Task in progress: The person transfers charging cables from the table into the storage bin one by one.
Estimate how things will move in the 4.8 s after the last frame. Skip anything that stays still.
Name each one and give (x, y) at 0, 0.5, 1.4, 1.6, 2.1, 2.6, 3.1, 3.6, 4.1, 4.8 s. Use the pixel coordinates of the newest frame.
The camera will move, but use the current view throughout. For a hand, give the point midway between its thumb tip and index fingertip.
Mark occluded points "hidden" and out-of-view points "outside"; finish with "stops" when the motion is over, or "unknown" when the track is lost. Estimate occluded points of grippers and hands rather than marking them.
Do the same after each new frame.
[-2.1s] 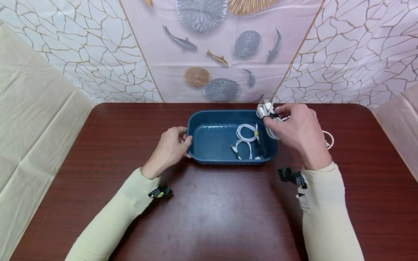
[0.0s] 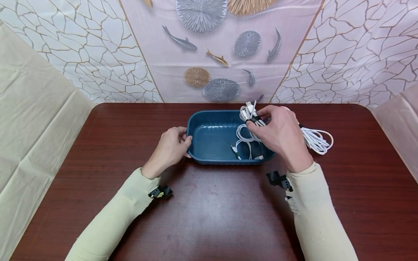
small off-white cable bundle with black strap: (253, 121) (249, 123) (242, 124) (241, 125) (238, 126) (234, 127) (230, 129) (226, 130) (222, 133) (218, 137)
right hand: (256, 119) (252, 121) (246, 123) (245, 124) (242, 124) (237, 126) (233, 128) (229, 130) (226, 132) (220, 136)

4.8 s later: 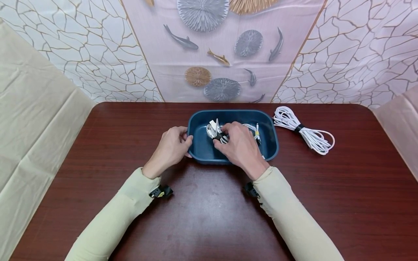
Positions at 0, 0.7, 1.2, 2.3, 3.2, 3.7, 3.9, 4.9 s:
small off-white cable bundle with black strap: (219, 136) (216, 139) (216, 141) (215, 143) stops
right hand: (221, 136) (219, 139) (219, 141) (218, 145) (219, 146) (218, 143) (219, 140) (224, 134)

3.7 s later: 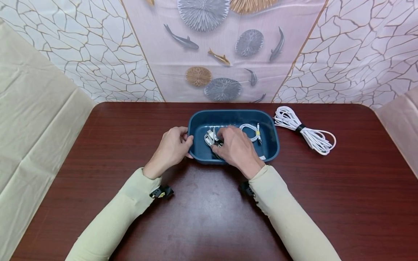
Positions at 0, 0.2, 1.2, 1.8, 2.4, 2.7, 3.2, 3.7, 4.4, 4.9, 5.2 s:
right hand: (219, 143) (219, 141) (225, 134) (230, 133) (237, 130) (240, 130) (246, 127) (254, 123) (265, 119) (274, 118) (276, 117)

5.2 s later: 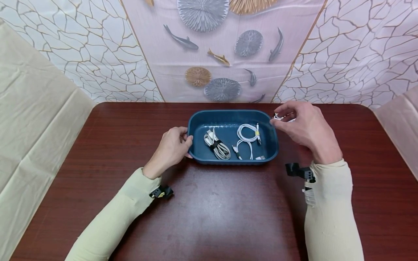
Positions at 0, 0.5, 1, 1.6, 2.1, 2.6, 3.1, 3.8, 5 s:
right hand: (276, 117) (279, 117) (283, 118) (288, 118) (291, 118) (294, 118) (296, 120) (297, 122) (299, 127)

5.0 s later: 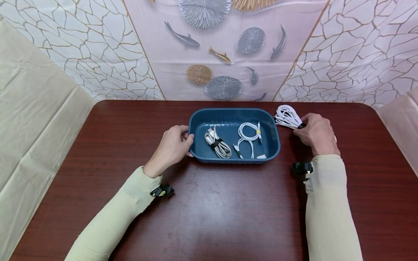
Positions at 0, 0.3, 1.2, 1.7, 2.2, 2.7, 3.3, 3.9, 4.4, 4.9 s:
large white cable bundle with black strap: (304, 128) (303, 128) (304, 128) (302, 128) (304, 126) (306, 124) (308, 121) (310, 119) (312, 117) (314, 115)
right hand: (301, 126) (302, 127) (301, 127) (300, 127) (301, 125) (303, 122) (306, 120) (307, 118) (309, 115) (312, 113)

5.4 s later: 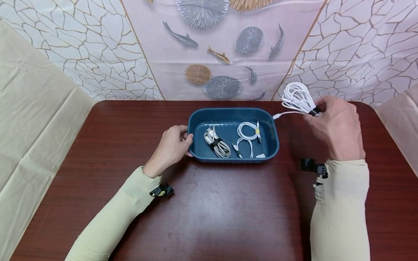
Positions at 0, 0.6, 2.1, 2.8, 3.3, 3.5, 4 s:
large white cable bundle with black strap: (315, 112) (319, 109) (304, 109) (296, 110) (290, 110) (288, 111) (286, 111)
right hand: (313, 110) (317, 107) (302, 107) (294, 108) (289, 108) (286, 108) (283, 109)

